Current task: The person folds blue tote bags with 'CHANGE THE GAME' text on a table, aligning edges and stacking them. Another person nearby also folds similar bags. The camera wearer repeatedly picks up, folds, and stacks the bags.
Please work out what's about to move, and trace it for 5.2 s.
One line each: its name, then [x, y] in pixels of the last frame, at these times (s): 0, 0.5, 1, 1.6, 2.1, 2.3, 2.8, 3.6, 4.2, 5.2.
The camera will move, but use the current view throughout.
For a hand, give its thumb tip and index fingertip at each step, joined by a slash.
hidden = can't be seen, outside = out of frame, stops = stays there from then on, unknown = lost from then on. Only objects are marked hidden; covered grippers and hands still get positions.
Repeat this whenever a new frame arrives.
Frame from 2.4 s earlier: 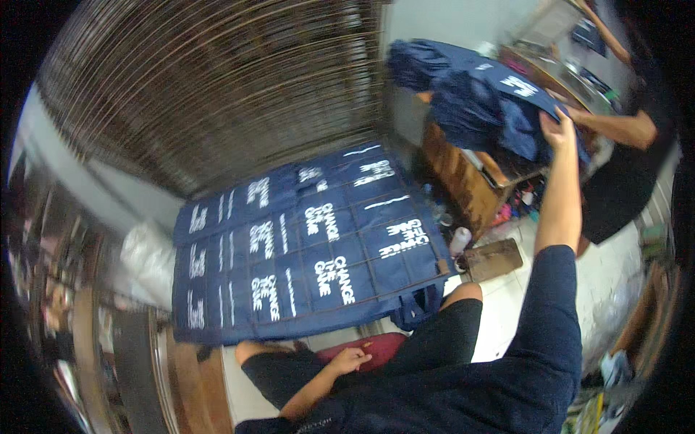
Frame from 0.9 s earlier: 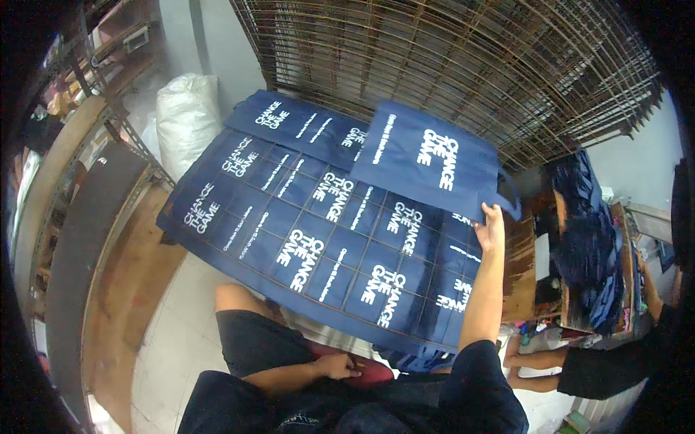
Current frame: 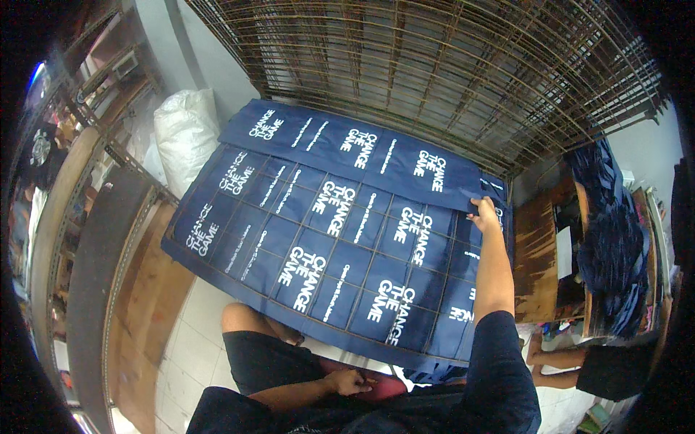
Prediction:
navy printed tote bag: hidden hidden hidden hidden hidden hidden hidden [659, 289] hidden [342, 379]
left hand: [372, 389]/[355, 390] [368, 390]/[357, 389] [366, 390]/[356, 388] [368, 387]/[350, 391] [368, 380]/[351, 385] [367, 378]/[351, 384] [361, 377]/[348, 380] [364, 385]/[351, 383] [501, 358]/[507, 287] [336, 277]/[382, 259]
right hand: [472, 199]/[480, 194] [471, 197]/[480, 201] [476, 201]/[503, 203] [497, 275]/[520, 269] [499, 367]/[519, 373] [494, 366]/[514, 370] [578, 355]/[580, 347] [660, 285]/[661, 281] unknown

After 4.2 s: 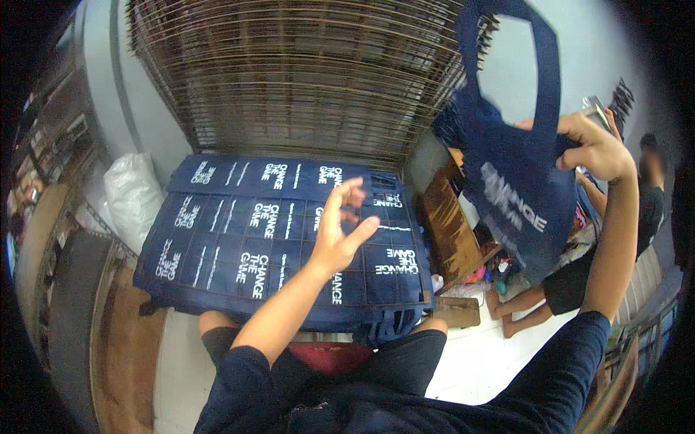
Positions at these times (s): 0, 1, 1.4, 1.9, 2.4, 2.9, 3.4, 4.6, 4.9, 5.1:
navy printed tote bag: [519, 195] [291, 228] [241, 206] [172, 175] [191, 211] stops
left hand: [378, 225]/[360, 186] [267, 201]/[290, 194] [195, 175]/[212, 171] [187, 280]/[179, 273] [269, 295]/[248, 270] [267, 292]/[250, 265] [268, 292]/[252, 265] [314, 324]/[308, 304] [332, 347]/[329, 333] [338, 362]/[336, 350]
right hand: [569, 173]/[528, 133] [383, 299]/[360, 300] [325, 240]/[326, 219] [216, 207]/[225, 187] [225, 227]/[232, 211] [226, 224]/[233, 211] [226, 223]/[232, 210] [393, 234]/[405, 223] [519, 226]/[520, 224] [553, 216]/[535, 220]

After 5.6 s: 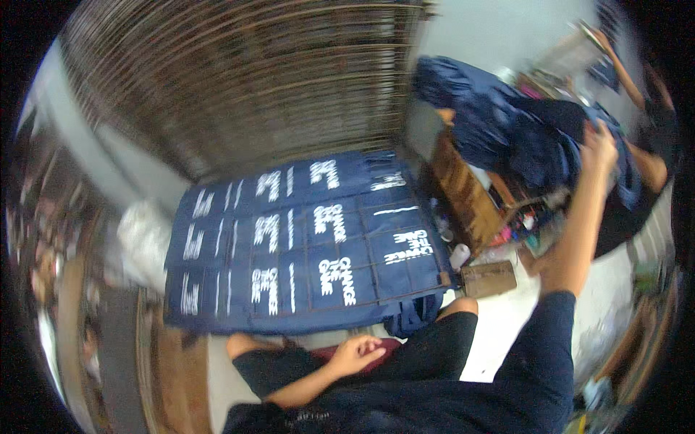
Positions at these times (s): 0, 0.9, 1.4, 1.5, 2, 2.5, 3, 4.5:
navy printed tote bag: [570, 125] [269, 264] [254, 218] [259, 228] stops
left hand: [383, 352]/[382, 343] [244, 300]/[254, 295] [230, 252]/[221, 248] [233, 255]/[224, 250] [232, 258]/[224, 254] [232, 258]/[224, 255] [231, 260]/[224, 256] [338, 363]/[330, 361]
right hand: [600, 126]/[598, 123] [306, 220]/[308, 184] [319, 217]/[328, 208] [322, 226]/[335, 212] [321, 237]/[338, 223] [320, 236]/[336, 225] [320, 238]/[339, 226] [447, 221]/[455, 216]

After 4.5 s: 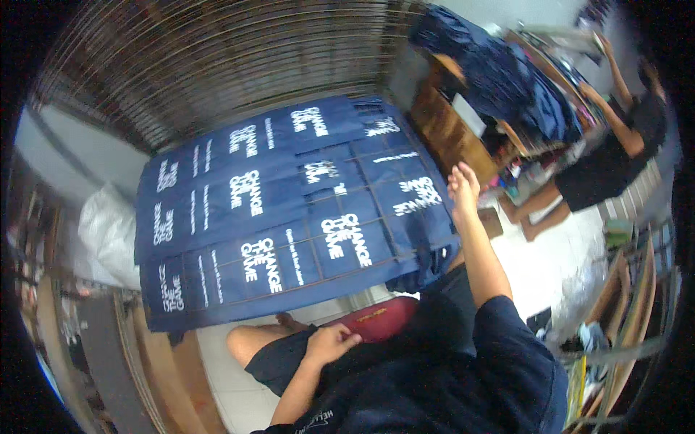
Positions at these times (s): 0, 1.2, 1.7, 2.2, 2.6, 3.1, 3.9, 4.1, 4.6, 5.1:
navy printed tote bag: hidden [543, 59] [485, 63] [324, 141] [327, 166] [322, 173] stops
left hand: [358, 336]/[346, 335] [352, 328]/[338, 328] [362, 316]/[371, 314] [292, 258]/[321, 241] [290, 216]/[277, 211] [283, 220]/[266, 214] [279, 221]/[265, 215] [278, 221]/[264, 215] [371, 307]/[357, 311] [381, 328]/[366, 331]
right hand: [455, 168]/[460, 164] [572, 55]/[571, 51] [513, 5]/[506, 3] [439, 82]/[403, 31] [391, 166]/[393, 152] [382, 180]/[390, 170] [382, 176]/[395, 169] [382, 176]/[396, 169] [447, 196]/[455, 188] [447, 212]/[465, 199]

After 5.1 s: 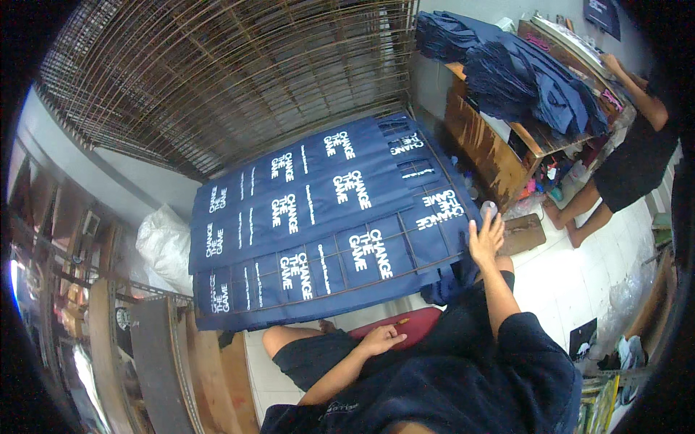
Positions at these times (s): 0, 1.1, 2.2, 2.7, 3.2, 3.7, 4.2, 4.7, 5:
navy printed tote bag: hidden hidden [528, 101] [365, 240] [230, 204] [207, 287] [224, 295] [229, 293] [229, 293]
left hand: [405, 337]/[392, 340] [397, 339]/[386, 340] [359, 175]/[311, 113] [246, 221]/[285, 207] [133, 229]/[154, 221] [179, 315]/[181, 311] [210, 325]/[199, 323] stops
right hand: [472, 223]/[491, 209] [608, 109]/[586, 111] [595, 77]/[511, 20] [423, 101]/[410, 58] [304, 260]/[301, 248] [253, 292]/[250, 279] [259, 293]/[258, 282] [279, 280]/[278, 272] [324, 266]/[323, 261]

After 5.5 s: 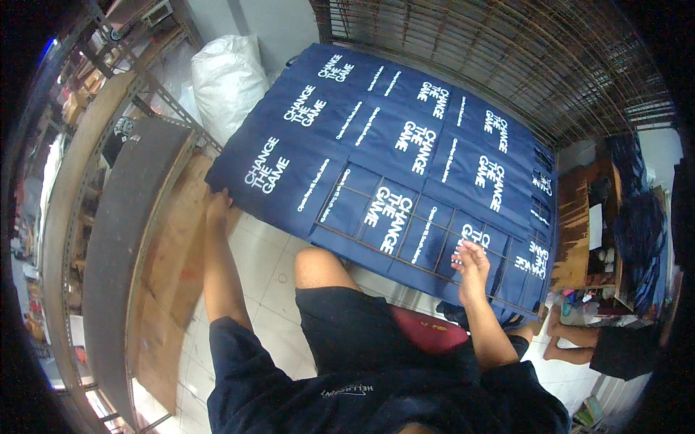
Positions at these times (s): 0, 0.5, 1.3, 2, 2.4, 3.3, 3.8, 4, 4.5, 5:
navy printed tote bag: hidden hidden hidden hidden [664, 259] hidden [486, 295] [450, 234] [388, 214] [383, 212]
left hand: [227, 189]/[213, 181] [236, 207]/[214, 192] [381, 314]/[381, 294] [416, 331]/[412, 321] [415, 331]/[410, 321] [536, 321]/[534, 335] [359, 295]/[397, 267] [330, 283]/[343, 214] [312, 230]/[299, 212] [303, 223]/[292, 210]
right hand: [462, 249]/[463, 243] [478, 254]/[479, 249] [642, 310]/[638, 302] [653, 318]/[647, 299] [662, 300]/[652, 279] unknown

